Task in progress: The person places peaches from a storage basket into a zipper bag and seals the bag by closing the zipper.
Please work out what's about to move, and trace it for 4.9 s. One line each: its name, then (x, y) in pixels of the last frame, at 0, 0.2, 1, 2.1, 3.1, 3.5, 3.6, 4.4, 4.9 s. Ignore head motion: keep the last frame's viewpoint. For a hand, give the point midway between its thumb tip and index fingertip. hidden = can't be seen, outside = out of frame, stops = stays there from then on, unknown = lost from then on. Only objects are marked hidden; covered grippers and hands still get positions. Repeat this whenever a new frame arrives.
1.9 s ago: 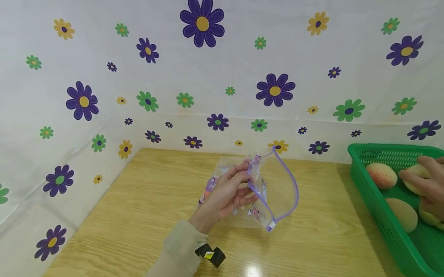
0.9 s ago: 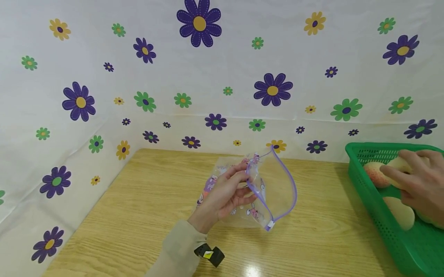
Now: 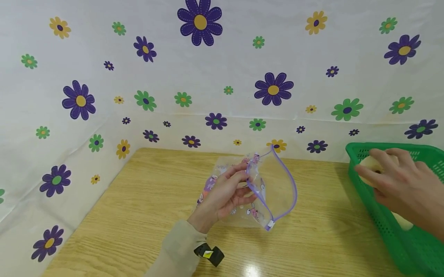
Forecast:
clear zipper bag with purple zip: (254, 192) (254, 192) (254, 193) (252, 191) (247, 190) (240, 189) (238, 188) (237, 181) (236, 181)
pale yellow peach with red blush: (375, 171) (363, 168) (328, 163) (284, 166) (273, 173) (267, 177) (266, 178) hidden hidden
right hand: (352, 175) (343, 174) (304, 171) (268, 173) (257, 175) (253, 177) (252, 177) (255, 168) (257, 172)

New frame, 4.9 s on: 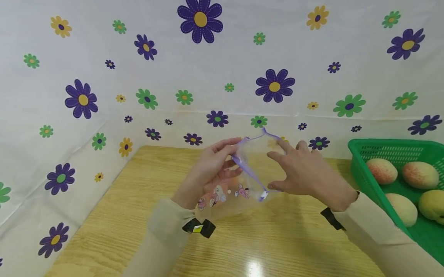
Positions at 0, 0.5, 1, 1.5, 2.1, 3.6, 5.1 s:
clear zipper bag with purple zip: (237, 178) (248, 187) (252, 187) (254, 188) (254, 191) (256, 189) (257, 189)
left hand: (231, 143) (241, 162) (247, 167) (250, 166) (247, 165) stops
right hand: (259, 169) (267, 181) (269, 181) (265, 194) (269, 200) (295, 187) (344, 179)

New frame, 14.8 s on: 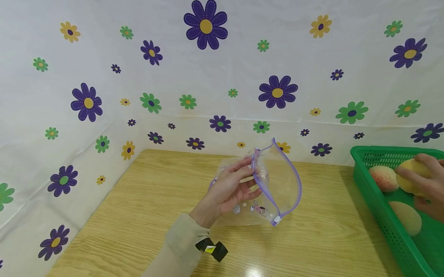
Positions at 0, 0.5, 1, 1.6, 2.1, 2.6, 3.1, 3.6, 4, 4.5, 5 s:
yellow peach: (413, 176) (407, 175) (400, 173) (390, 172) (377, 169) (367, 169) (358, 171) (346, 171) (338, 173) (325, 175) (312, 176)
right hand: (391, 182) (386, 182) (379, 180) (371, 180) (358, 177) (348, 177) (337, 179) (325, 179) (317, 181) (305, 182) (295, 182)

